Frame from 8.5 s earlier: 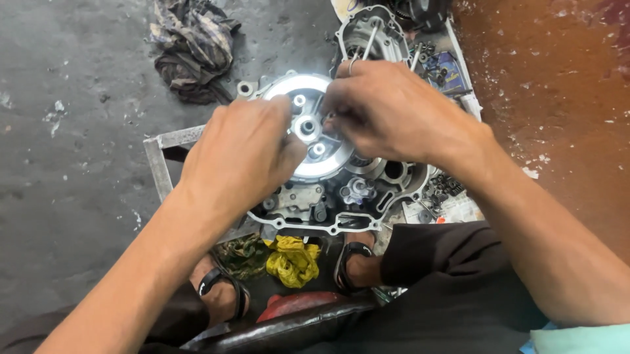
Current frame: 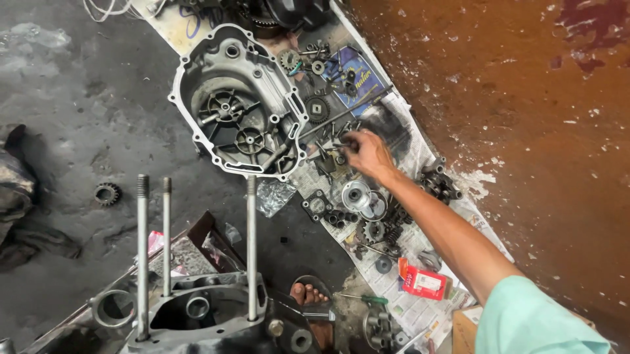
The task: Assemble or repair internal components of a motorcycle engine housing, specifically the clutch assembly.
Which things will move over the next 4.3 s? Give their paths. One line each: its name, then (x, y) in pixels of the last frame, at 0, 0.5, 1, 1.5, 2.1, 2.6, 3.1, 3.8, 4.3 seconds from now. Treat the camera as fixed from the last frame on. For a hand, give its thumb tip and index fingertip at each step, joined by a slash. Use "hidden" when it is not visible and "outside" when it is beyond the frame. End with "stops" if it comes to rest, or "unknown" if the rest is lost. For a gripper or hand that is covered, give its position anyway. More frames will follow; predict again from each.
small dark clutch nut: (350, 145) (385, 139) hidden hidden hidden hidden hidden hidden hidden
right hand: (345, 151)/(346, 142) (381, 112)/(375, 124) unknown

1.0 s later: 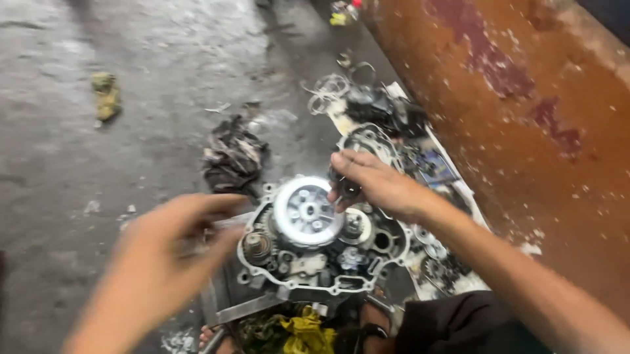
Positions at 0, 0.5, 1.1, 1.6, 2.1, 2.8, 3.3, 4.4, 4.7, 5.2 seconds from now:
small dark clutch nut: (342, 184) (308, 201) (321, 211) (318, 217) (312, 229) (313, 229) (307, 231) (310, 226) stops
left hand: (229, 239)/(226, 204) (306, 238)/(304, 217) (295, 249)/(310, 223) (305, 240)/(307, 225) (286, 242)/(295, 220) (233, 264)/(223, 225) (231, 262)/(224, 226) (224, 257)/(215, 226) stops
right hand: (337, 159)/(332, 178) (313, 183)/(304, 200) (322, 208)/(315, 206) (325, 216)/(315, 211) (325, 231)/(306, 221) (320, 240)/(309, 228) (317, 240)/(305, 233) (315, 235)/(303, 225) (315, 234)/(313, 223) (312, 235)/(313, 226)

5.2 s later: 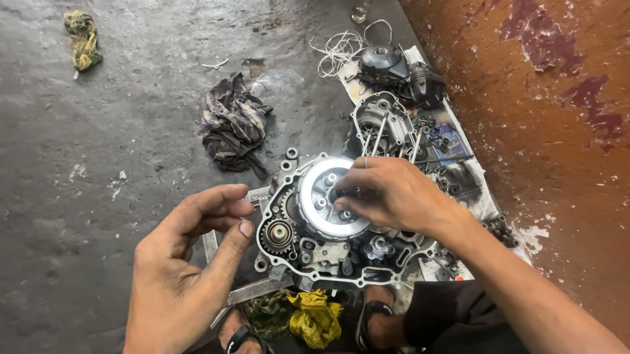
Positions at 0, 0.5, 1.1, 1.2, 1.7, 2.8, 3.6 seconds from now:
left hand: (247, 231)/(238, 191) (245, 231)/(235, 190) (242, 230)/(232, 189) (243, 232)/(234, 190) (247, 231)/(238, 190) (332, 236)/(301, 179) (332, 235)/(304, 182)
right hand: (340, 207)/(341, 196) (341, 209)/(344, 196) (369, 171)/(373, 196) (358, 182)/(361, 196) (363, 178)/(359, 193) (339, 208)/(344, 189) (340, 200)/(328, 189)

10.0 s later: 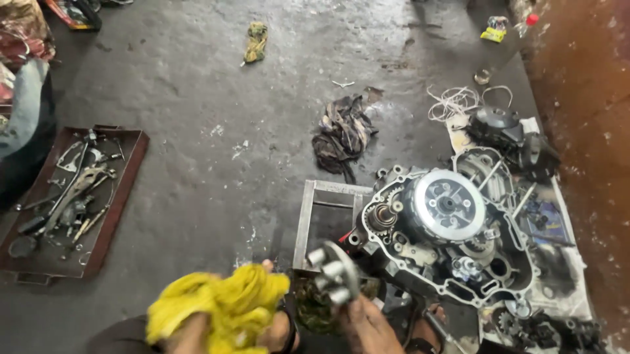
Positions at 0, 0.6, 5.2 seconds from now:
bright yellow rag: (220, 309) (189, 279) hidden
left hand: (222, 290)/(219, 272) (182, 265)/(179, 249) unknown

